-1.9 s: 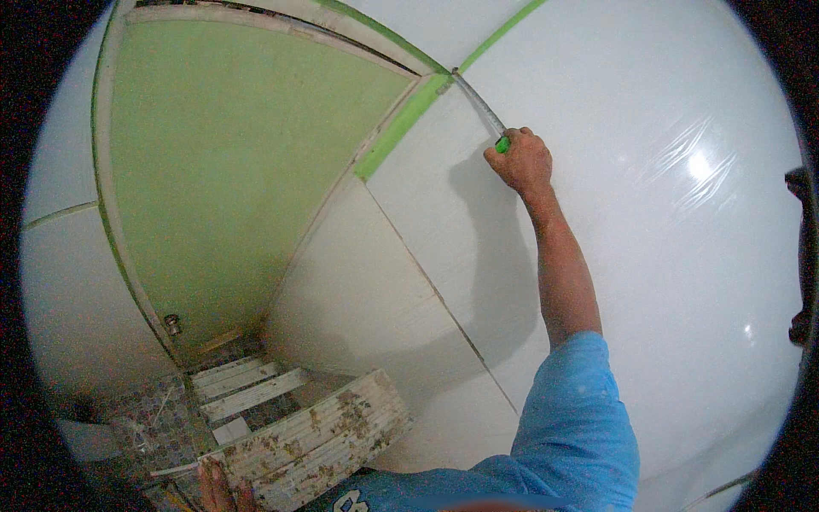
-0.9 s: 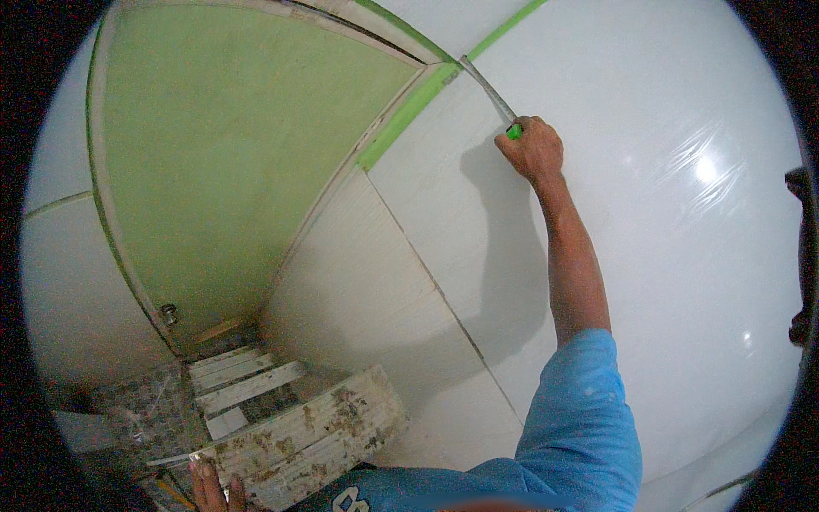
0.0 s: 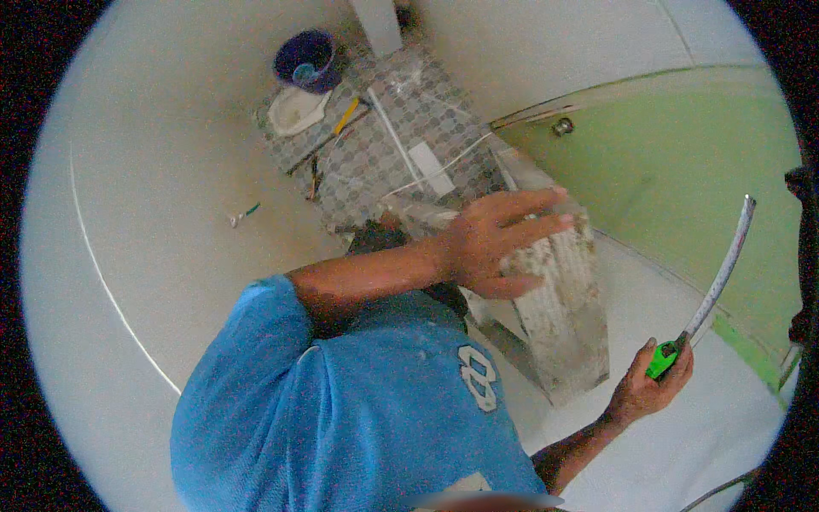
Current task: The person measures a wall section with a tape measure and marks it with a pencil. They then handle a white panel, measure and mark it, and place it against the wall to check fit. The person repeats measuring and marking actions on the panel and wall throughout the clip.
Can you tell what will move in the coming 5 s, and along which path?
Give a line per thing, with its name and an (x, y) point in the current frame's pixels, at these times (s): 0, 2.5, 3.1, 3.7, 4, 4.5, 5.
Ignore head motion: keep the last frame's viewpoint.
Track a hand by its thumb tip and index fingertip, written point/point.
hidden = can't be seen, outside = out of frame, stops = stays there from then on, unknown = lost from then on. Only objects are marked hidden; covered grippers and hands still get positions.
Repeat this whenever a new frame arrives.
green tape measure: (663, 358) hidden (365, 91) (423, 41) outside (413, 1) (416, 6)
long white wall panel: (377, 23) (377, 23) (377, 23) outside outside outside outside
left hand: (544, 288)/(576, 229) (463, 167)/(472, 158) outside outside unknown
right hand: (664, 350)/(694, 348) (261, 178)/(309, 186) (377, 82)/(390, 82) (427, 35)/(431, 33) outside outside (411, 5)/(413, 2)

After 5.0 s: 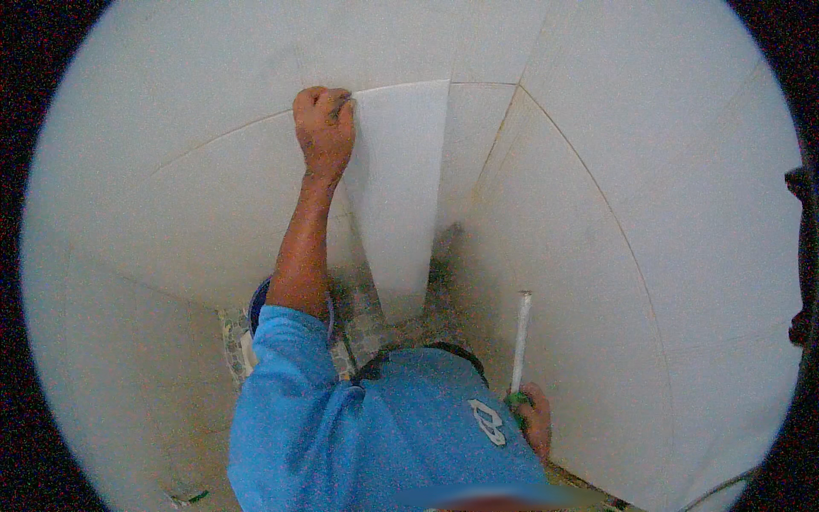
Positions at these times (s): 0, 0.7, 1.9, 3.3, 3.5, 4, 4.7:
green tape measure: (518, 407) (537, 421) (606, 367) (337, 370) (326, 360) (321, 358) hidden
long white wall panel: (397, 198) (489, 277) (587, 340) (494, 311) (490, 311) (513, 293) (587, 324)
left hand: (348, 107)/(339, 91) (438, 231)/(411, 234) (592, 322)/(595, 313) (484, 289)/(475, 281) (473, 283)/(471, 278) (513, 247)/(527, 257) (575, 319)/(571, 314)
right hand: (514, 408)/(514, 393) (535, 418)/(567, 392) (596, 355)/(625, 372) (347, 389)/(346, 385) (330, 372)/(324, 379) (323, 363)/(319, 369) (601, 322)/(631, 324)

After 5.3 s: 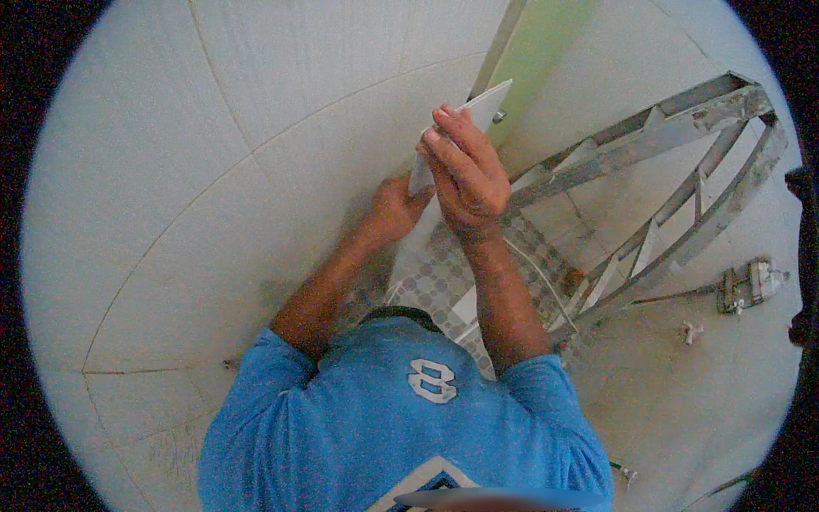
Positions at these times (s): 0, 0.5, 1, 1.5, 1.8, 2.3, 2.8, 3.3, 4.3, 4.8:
long white wall panel: (429, 179) (411, 174) (423, 174) (417, 212) (406, 206) (382, 208) (512, 248) stops
clear plastic film: hidden (436, 142) (452, 210) (502, 340) (511, 375) (527, 382) (507, 311) (457, 301) hidden hidden
left hand: (434, 189)/(425, 177) (422, 189)/(416, 180) (404, 158)/(400, 158) (406, 169)/(396, 165) (391, 169)/(381, 163) (329, 216)/(322, 217) (414, 327)/(427, 300) (451, 252)/(455, 282) unknown
right hand: (432, 147)/(433, 132) (447, 153)/(448, 148) (462, 240)/(468, 228) (572, 396)/(577, 399) (626, 436)/(631, 433) (548, 391)/(550, 383) (535, 315)/(526, 314) (472, 339)/(482, 323) unknown

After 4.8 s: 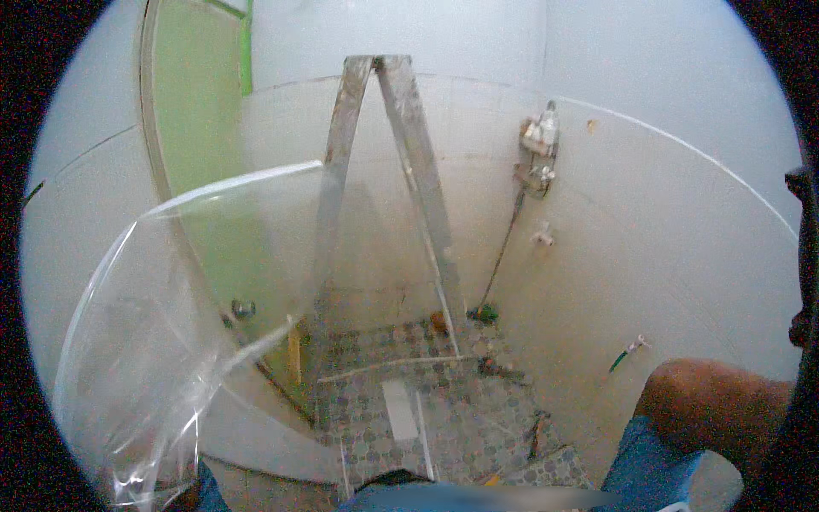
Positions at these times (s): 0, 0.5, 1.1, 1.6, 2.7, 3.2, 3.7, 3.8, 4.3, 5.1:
clear plastic film: hidden hidden outside (285, 442) (341, 444) (333, 433) (329, 426) (344, 425) (343, 469) (351, 461)

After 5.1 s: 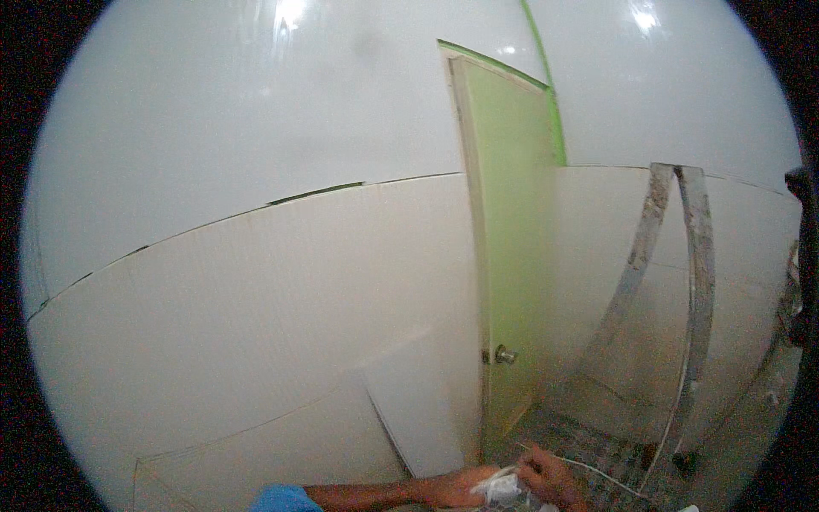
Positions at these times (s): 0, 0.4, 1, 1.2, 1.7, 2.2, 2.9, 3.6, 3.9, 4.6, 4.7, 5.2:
long white wall panel: (416, 410) (416, 410) (416, 410) (416, 410) (416, 410) (416, 410) (416, 410) (416, 410) (416, 410) (416, 410) (416, 410) (382, 416)
clear plastic film: (503, 489) (472, 471) hidden hidden hidden hidden (467, 508) outside outside outside outside outside
left hand: (486, 503)/(501, 483) (466, 477)/(465, 464) (474, 476)/(481, 464) (467, 474)/(472, 464) (445, 469)/(450, 462) (430, 469)/(435, 466) (458, 490)/(462, 490) outside/(512, 511) outside/(502, 509) outside/(489, 511) outside/(494, 505) (374, 459)/(369, 458)
right hand: (519, 473)/(517, 465) outside/(468, 504) (469, 479)/(471, 469) (454, 472)/(456, 462) (437, 471)/(441, 459) (427, 470)/(430, 458) outside/(472, 497) outside outside outside outside outside

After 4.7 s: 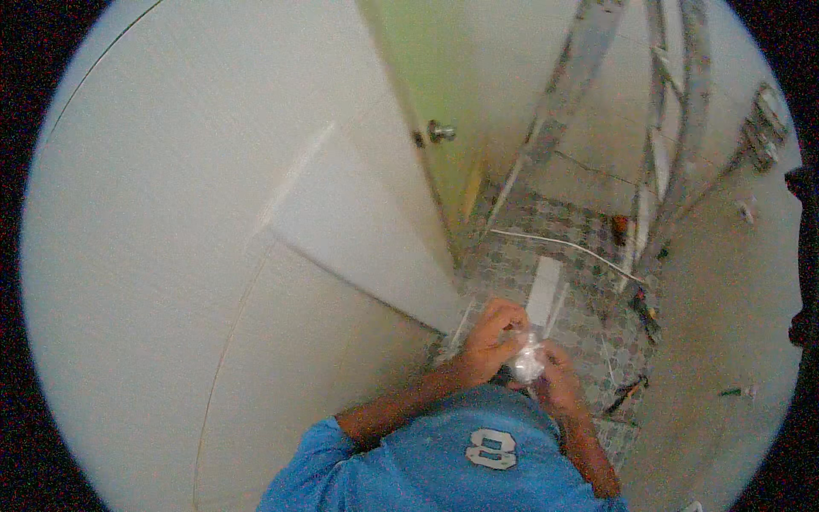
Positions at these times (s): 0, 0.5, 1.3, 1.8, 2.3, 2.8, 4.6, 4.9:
long white wall panel: (358, 233) (341, 242) (350, 243) (356, 173) (444, 89) (571, 107) hidden hidden
clear plastic film: (527, 357) (469, 350) (469, 350) (469, 350) hidden hidden hidden hidden
left hand: (518, 340)/(522, 325) (357, 298)/(352, 299) (368, 278)/(369, 287) (340, 246)/(338, 259) (422, 156)/(423, 162) (517, 206)/(507, 210) (707, 360)/(701, 348) unknown
right hand: (536, 355)/(527, 354) (554, 430)/(556, 431) (457, 377)/(461, 377) (466, 287)/(470, 273) (538, 218)/(537, 213) (635, 215)/(639, 213) unknown

